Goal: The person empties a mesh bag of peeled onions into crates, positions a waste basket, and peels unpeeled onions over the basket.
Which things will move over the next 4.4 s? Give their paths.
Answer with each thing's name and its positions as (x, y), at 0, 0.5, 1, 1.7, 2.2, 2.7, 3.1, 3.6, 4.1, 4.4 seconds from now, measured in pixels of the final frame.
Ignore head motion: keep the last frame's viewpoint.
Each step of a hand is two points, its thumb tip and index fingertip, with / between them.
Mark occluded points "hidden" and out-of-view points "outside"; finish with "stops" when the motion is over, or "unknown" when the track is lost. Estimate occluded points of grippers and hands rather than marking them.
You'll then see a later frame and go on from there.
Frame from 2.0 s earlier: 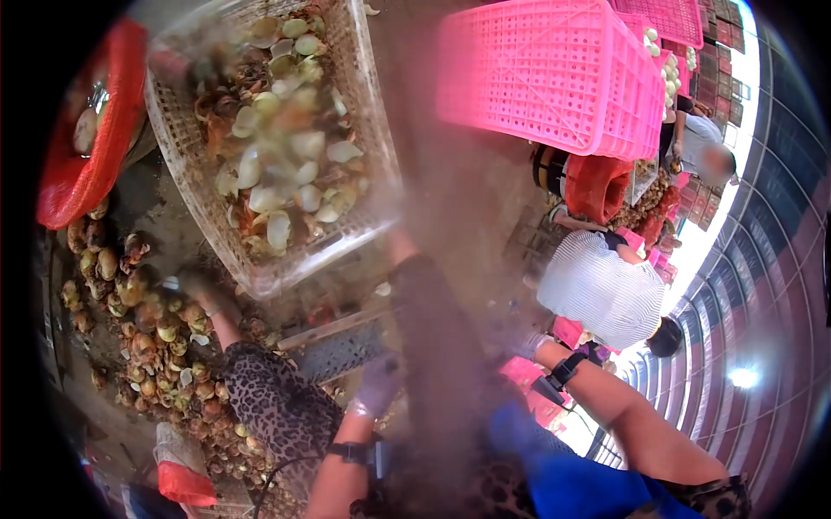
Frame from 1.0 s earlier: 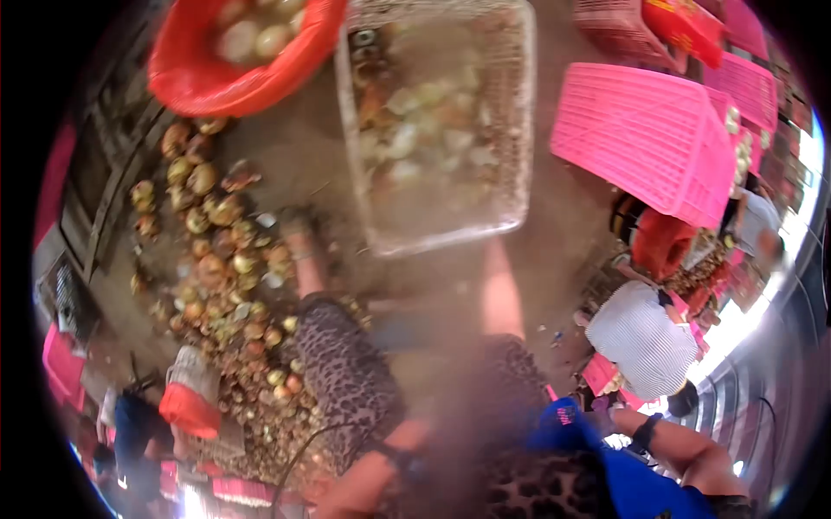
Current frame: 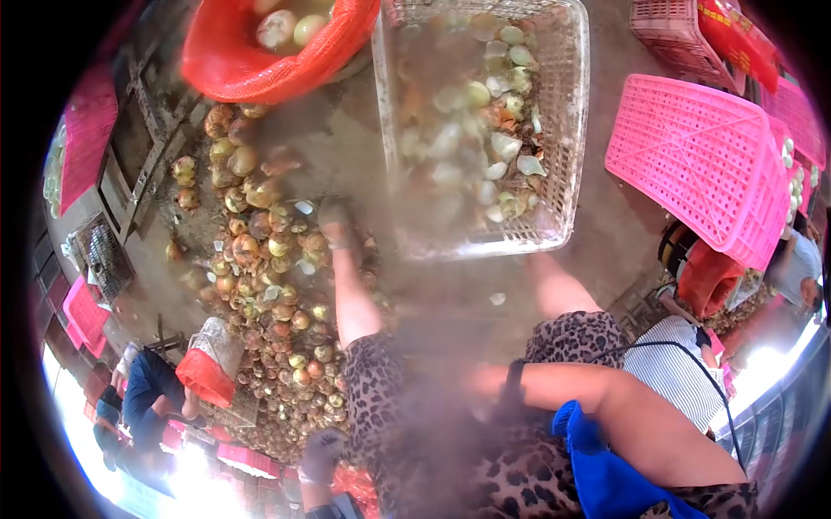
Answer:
small yellowish onion: hidden hidden hidden hidden (283, 160) (427, 383) (529, 348) (498, 276) (473, 285) (466, 280)
left hand: (343, 440)/(343, 437) (372, 426)/(369, 425) (357, 410)/(353, 403) (282, 245)/(279, 239) (290, 150)/(288, 145) (415, 414)/(434, 353) (523, 383)/(544, 306) (513, 307)/(506, 221) (495, 315)/(477, 234) (486, 308)/(474, 233)
right hand: (437, 433)/(431, 433) (445, 416)/(439, 416) (451, 365)/(446, 364) (457, 218)/(467, 215) (517, 180)/(528, 176) (486, 344)/(450, 318) (542, 366)/(548, 336) (521, 271)/(531, 252) (502, 271)/(501, 264) (514, 247)/(510, 246)

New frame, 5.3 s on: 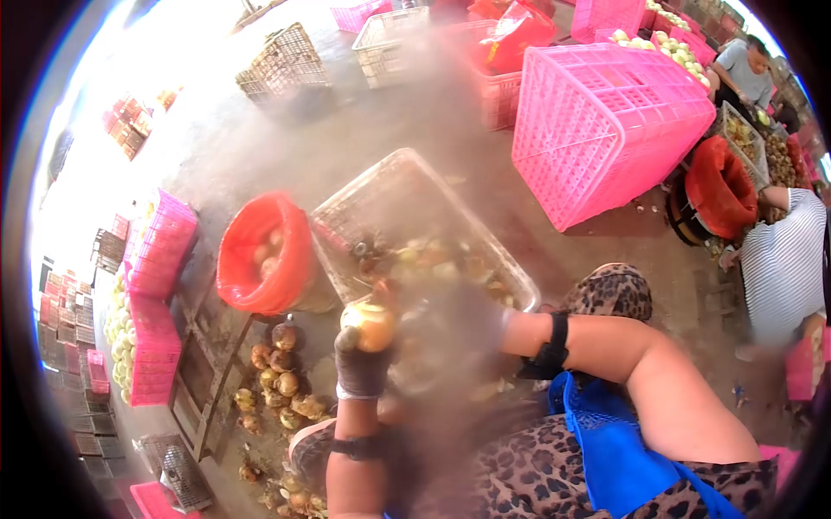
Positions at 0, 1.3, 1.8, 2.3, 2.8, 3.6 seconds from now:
small yellowish onion: (367, 324) (391, 310) (400, 325) (368, 305) (350, 301) (388, 301)
left hand: (356, 329)/(377, 309) (414, 324)/(399, 293) (409, 331)/(410, 306) (392, 316)/(352, 280) (329, 310)/(357, 282) (407, 314)/(382, 278)
right hand: (407, 326)/(407, 299) (431, 321)/(406, 281) (443, 288)/(428, 277) (424, 320)/(419, 309) (422, 328)/(413, 306) (415, 290)/(410, 293)

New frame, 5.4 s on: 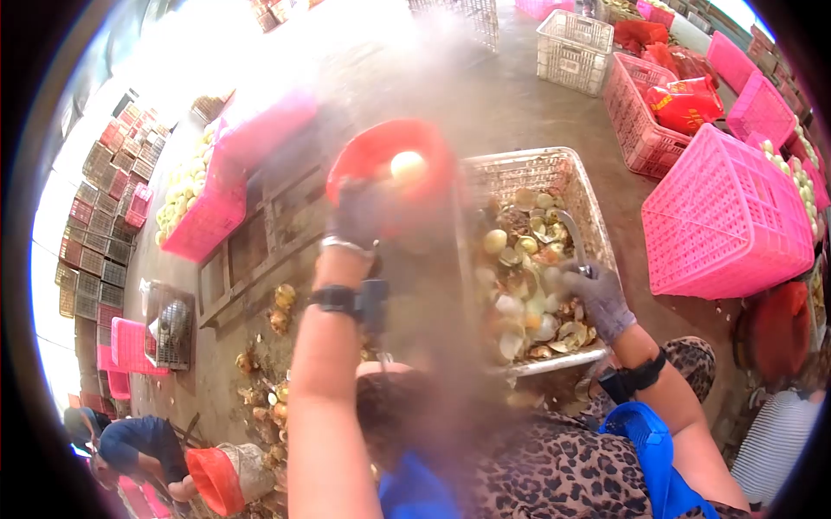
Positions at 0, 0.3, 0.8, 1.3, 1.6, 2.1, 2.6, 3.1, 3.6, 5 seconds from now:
curved peeling knife: (576, 244) (548, 263) (527, 249) (517, 235) (522, 252) (528, 278) (533, 300) hidden hidden hidden
small yellowish onion: (408, 167) (370, 153) (370, 153) hidden hidden hidden hidden hidden hidden hidden
large brown onion: hidden (360, 256) (375, 264) (485, 270) (568, 292) (533, 271) (520, 293) (524, 295) (502, 297) (557, 310)
left hand: (332, 175)/(357, 170) (349, 256)/(342, 252) (384, 272)/(377, 258) (469, 245)/(478, 235) (571, 336)/(555, 246) (531, 286)/(524, 240) (497, 280)/(513, 259) (517, 300)/(517, 264) (464, 279)/(503, 275) (550, 314)/(563, 292)
right hand: (565, 277)/(560, 270) (541, 289)/(540, 288) (518, 269)/(521, 271) (510, 289)/(509, 248) (575, 310)/(569, 284) (557, 321)/(557, 312) (558, 318)/(555, 318) (537, 329)/(534, 326) (553, 323)/(555, 312) (608, 272)/(595, 267)

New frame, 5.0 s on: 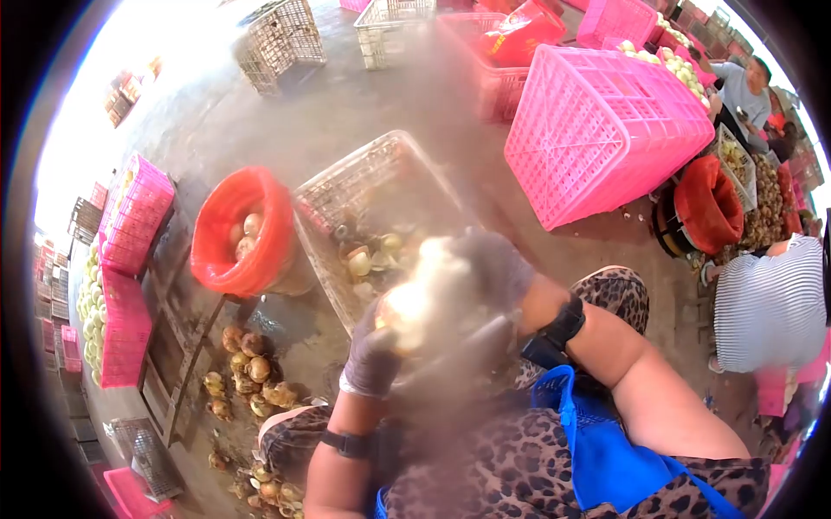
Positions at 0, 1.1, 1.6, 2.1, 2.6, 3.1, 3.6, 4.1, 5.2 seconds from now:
curved peeling knife: hidden (425, 239) (417, 241) (404, 245) (391, 287) (382, 321) (401, 323) hidden hidden
orange-brown onion: hidden (258, 363) (249, 347) (381, 308) (355, 299) (356, 319) (358, 339) (374, 335) (392, 325)
left hand: (392, 327)/(412, 290) (268, 364)/(250, 355) (233, 336)/(247, 325) (403, 340)/(391, 286) (329, 303)/(357, 273) (323, 321)/(351, 290) (311, 323)/(363, 307) (350, 331)/(375, 300) (376, 351)/(385, 296)
right hand: (450, 250)/(435, 251) (416, 267)/(419, 268) (355, 300)/(355, 285) (400, 312)/(388, 287) (425, 331)/(421, 324) (428, 318)/(425, 317) (430, 318)/(429, 317) (447, 364)/(429, 362) (438, 285)/(436, 291)

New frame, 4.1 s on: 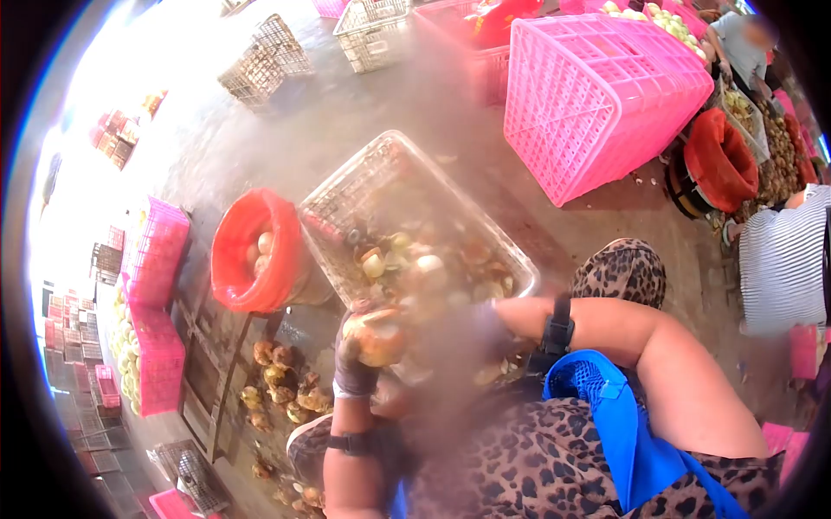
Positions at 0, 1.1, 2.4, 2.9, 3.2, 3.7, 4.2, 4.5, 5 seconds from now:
curved peeling knife: hidden hidden (403, 312) (419, 309) hidden hidden hidden (388, 310) (398, 294)
orange-brown onion: (377, 336) (390, 325) (384, 312) (392, 323) (383, 331) (387, 305) (341, 302) (355, 302) (369, 302)
left hand: (349, 336)/(376, 302) (374, 352)/(384, 297) (365, 325)/(383, 284) (370, 333)/(397, 293) (371, 353)/(381, 295) (411, 325)/(366, 278) (320, 314)/(343, 278) (328, 313)/(354, 282) (349, 306)/(369, 283)
right hand: (454, 356)/(438, 356) (434, 280)/(434, 286) (429, 310)/(414, 275) (429, 290)/(399, 266) (441, 296)/(428, 277) (424, 309)/(403, 282) (445, 320)/(421, 287) (423, 314)/(400, 276) (424, 305)/(417, 287)

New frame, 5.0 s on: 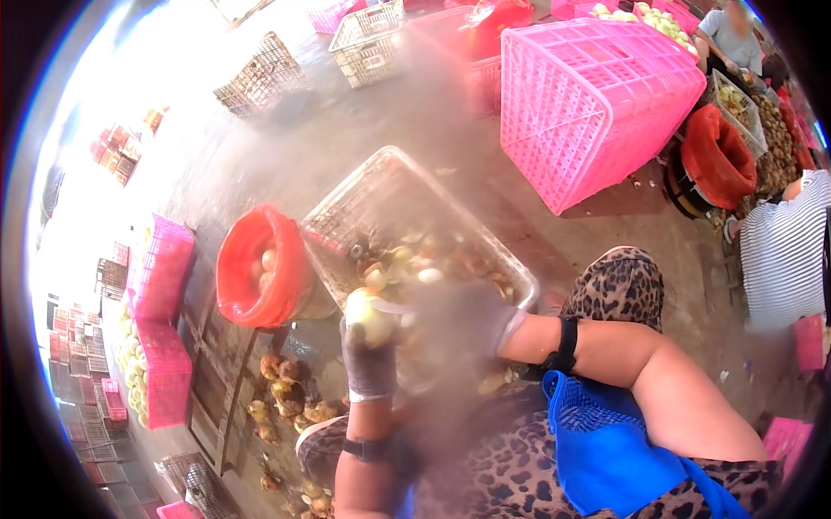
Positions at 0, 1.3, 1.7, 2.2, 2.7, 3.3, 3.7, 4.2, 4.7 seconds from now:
curved peeling knife: (397, 309) hidden hidden hidden (433, 240) hidden hidden hidden hidden
orange-brown onion: (369, 318) (405, 309) (400, 335) (405, 337) (404, 332) (385, 321) (408, 325) (389, 318) (400, 322)
left hand: (349, 322)/(368, 299) (395, 330)/(401, 294) (388, 359)/(408, 303) (393, 358)/(409, 307) (379, 348)/(396, 300) (399, 338)/(372, 295) (449, 347)/(397, 301) (377, 334)/(388, 293) (409, 339)/(396, 292)
right hand: (422, 319)/(415, 302) (420, 287)/(405, 258) (439, 260)/(437, 240) (427, 329)/(425, 311) (438, 306)/(432, 298) (443, 280)/(431, 260) (425, 340)/(407, 291) (457, 317)/(423, 301) (430, 320)/(418, 300)

